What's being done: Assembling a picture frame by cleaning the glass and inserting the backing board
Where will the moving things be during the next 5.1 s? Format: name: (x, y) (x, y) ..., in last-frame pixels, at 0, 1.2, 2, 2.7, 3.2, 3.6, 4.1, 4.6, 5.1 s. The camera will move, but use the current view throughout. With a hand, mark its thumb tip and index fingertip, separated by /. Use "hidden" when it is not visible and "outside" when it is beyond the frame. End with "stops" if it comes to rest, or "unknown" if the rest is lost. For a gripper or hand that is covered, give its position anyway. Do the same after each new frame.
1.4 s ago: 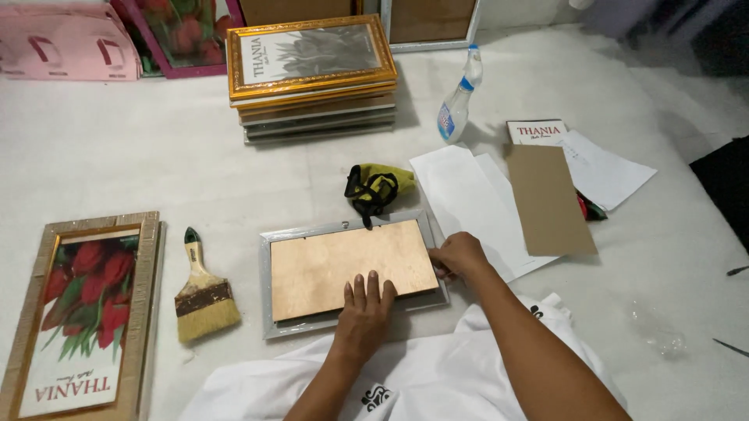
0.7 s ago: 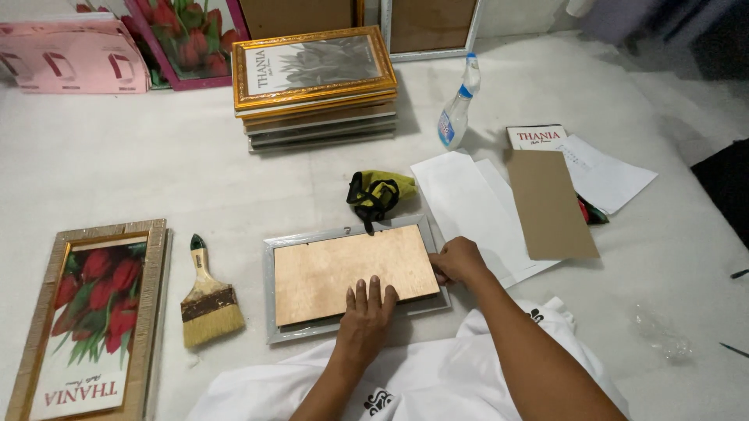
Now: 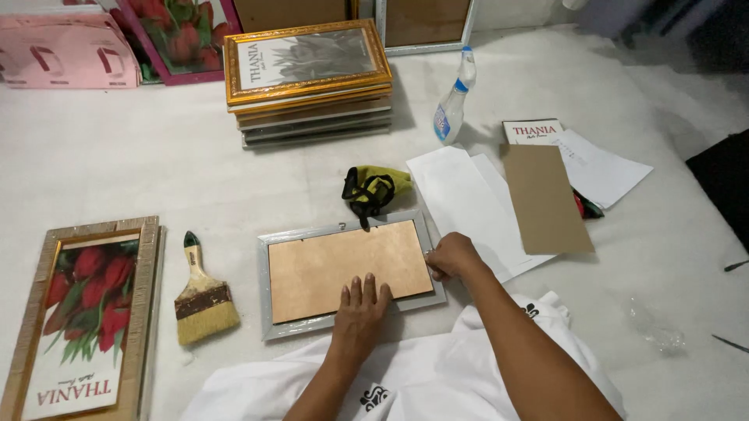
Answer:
left hand: (376, 308)/(381, 285) (375, 301)/(377, 281) (381, 293)/(375, 270) (305, 270)/(278, 249) (281, 301)/(256, 303) (286, 304)/(271, 304) (295, 315)/(279, 271) (302, 318)/(284, 277) (308, 314)/(287, 278)
right hand: (434, 262)/(438, 271) (419, 256)/(432, 265) (412, 294)/(417, 277) (404, 292)/(410, 281) (408, 275)/(411, 259) (407, 292)/(412, 270) (401, 298)/(410, 258) (401, 292)/(411, 258) (395, 294)/(410, 257)

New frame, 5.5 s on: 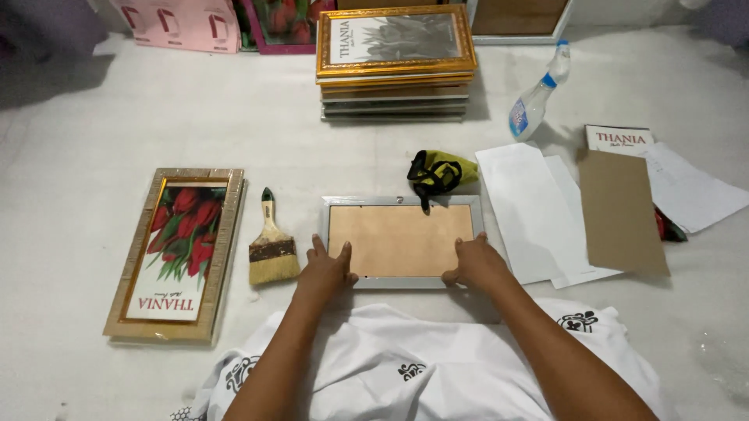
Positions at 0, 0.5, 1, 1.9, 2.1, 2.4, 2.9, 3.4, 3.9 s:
wide paintbrush: (272, 243) (272, 243) (272, 243) (272, 243) (270, 242) (281, 238) (448, 244) (410, 258) (439, 238)
left hand: (357, 274)/(348, 245) (340, 264)/(316, 236) (341, 265)/(321, 240) (314, 239)/(291, 227) (305, 244)/(254, 234) (310, 233)/(263, 241) (463, 267)/(453, 238) (427, 256)/(410, 259) (453, 228)/(436, 228)
right hand: (442, 280)/(460, 243) (450, 278)/(459, 245) (450, 277)/(470, 232) (448, 265)/(474, 247) (442, 243)/(465, 222) (448, 234)/(471, 212) (442, 229)/(445, 226) (473, 208)/(474, 195) (485, 201)/(482, 192)

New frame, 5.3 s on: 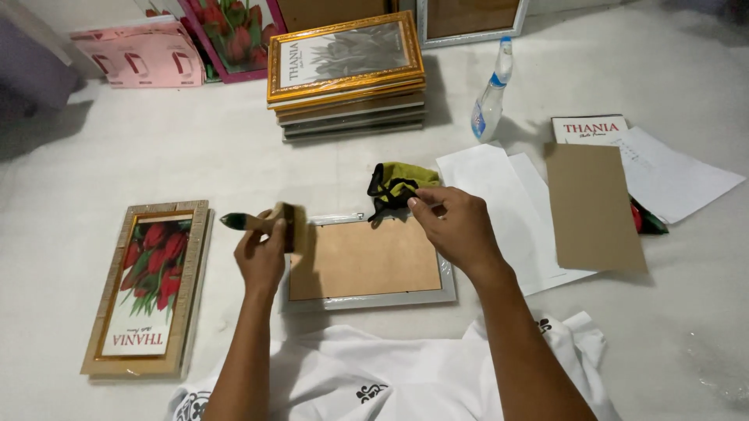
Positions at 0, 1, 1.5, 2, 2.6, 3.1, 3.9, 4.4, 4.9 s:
wide paintbrush: (276, 227) (423, 237) (300, 265) (383, 276) (335, 235) (428, 255) (469, 293) (461, 271) (461, 271)
yellow-green cloth with black trim: (400, 186) (400, 186) (400, 186) (400, 186) (400, 186) (400, 186) (400, 186) (387, 174) (404, 259)
left hand: (283, 220)/(272, 213) (435, 240)/(432, 238) (309, 262)/(305, 266) (401, 287)/(396, 260) (341, 247)/(332, 223) (429, 266)/(432, 243) (463, 265)/(459, 259) (391, 187)/(384, 176) (413, 274)/(404, 237)
right hand: (411, 202)/(417, 195) (420, 196)/(424, 190) (415, 204)/(420, 197) (411, 205)/(416, 199) (410, 192)/(412, 188) (420, 196)/(419, 192) (431, 180)/(430, 177) (446, 166)/(439, 168) (428, 186)/(426, 186)

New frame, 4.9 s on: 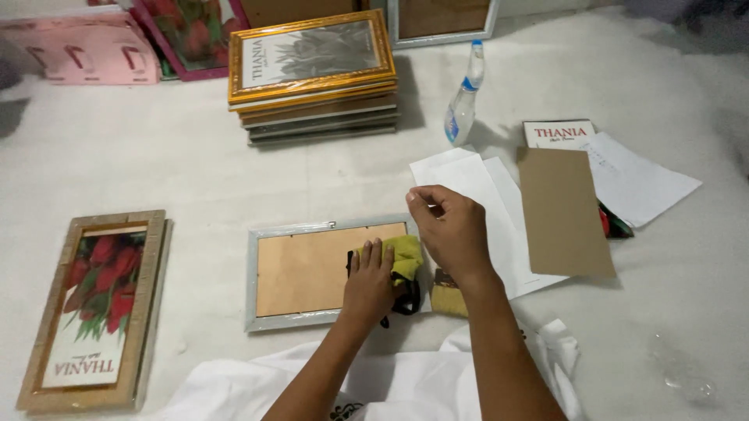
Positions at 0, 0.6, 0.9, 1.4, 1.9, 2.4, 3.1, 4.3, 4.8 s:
yellow-green cloth with black trim: (389, 269) (295, 270) (388, 260) (396, 273) (286, 286) (385, 271) (393, 290) (417, 331) (375, 335)
left hand: (398, 285)/(389, 246) (316, 268)/(295, 251) (411, 255)/(401, 231) (414, 270)/(409, 269) (301, 292)/(287, 268) (416, 279)/(410, 249) (411, 302)/(409, 268) (432, 333)/(428, 306) (388, 330)/(386, 316)
right hand: (414, 199)/(412, 199) (402, 209)/(400, 205) (403, 207)/(399, 203) (407, 199)/(405, 197) (406, 204)/(404, 202) (399, 209)/(399, 205) (399, 211)/(402, 203) (395, 217)/(399, 213) (389, 223)/(390, 218)

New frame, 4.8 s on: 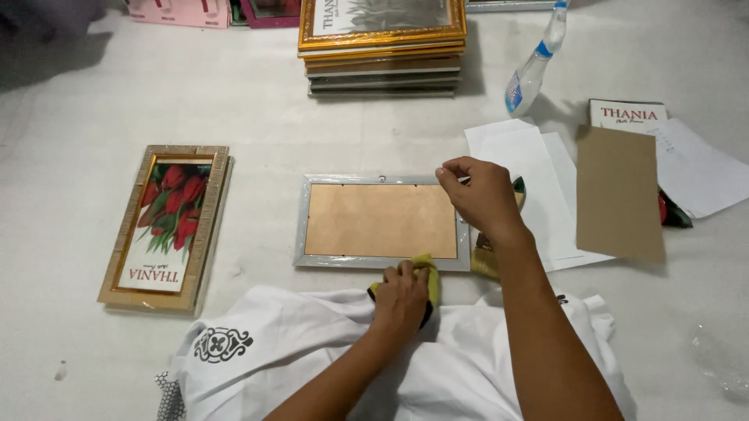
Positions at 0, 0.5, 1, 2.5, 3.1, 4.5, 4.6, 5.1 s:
wide paintbrush: (487, 242) (487, 242) (487, 242) (487, 242) (487, 242) (368, 228) (339, 216) (338, 222)
yellow-green cloth with black trim: (408, 287) (313, 279) (303, 237) (386, 222) (459, 148) (432, 161) stops
left hand: (421, 285)/(420, 271) (319, 266)/(315, 268) (299, 235)/(301, 219) (401, 199)/(397, 203) (449, 159)/(455, 161) (375, 231)/(367, 237) (339, 213)/(339, 218) (362, 217)/(357, 226)
right hand: (444, 173)/(444, 170) (425, 229)/(442, 216) (418, 247)/(440, 245) (427, 237)/(444, 243) (461, 155)/(459, 155) (422, 196)/(429, 194) (416, 209)/(421, 192) (403, 207)/(407, 177)

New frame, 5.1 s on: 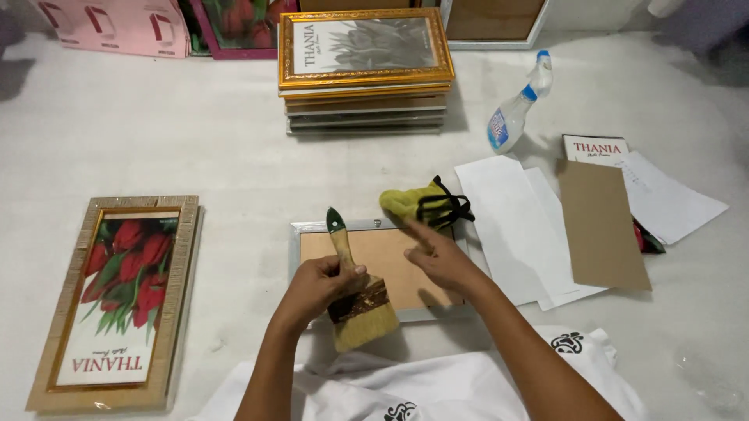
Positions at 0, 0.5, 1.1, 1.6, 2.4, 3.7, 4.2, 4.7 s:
wide paintbrush: (356, 288) (373, 300) (454, 254) (333, 289) (391, 291) (426, 238) (322, 251) (302, 330)
left hand: (367, 271)/(359, 278) (376, 288)/(369, 298) (269, 224)/(269, 220) (231, 228)/(237, 223) (253, 226)/(259, 221) (277, 234)/(257, 226) (252, 222)/(226, 227) (246, 223)/(230, 222)
right hand: (407, 256)/(405, 222) (380, 311)/(387, 312) (448, 274)/(461, 255) (300, 313)/(318, 306) (365, 311)/(379, 281) (419, 263)/(417, 234) (329, 275)/(306, 243) (308, 356)/(276, 331)

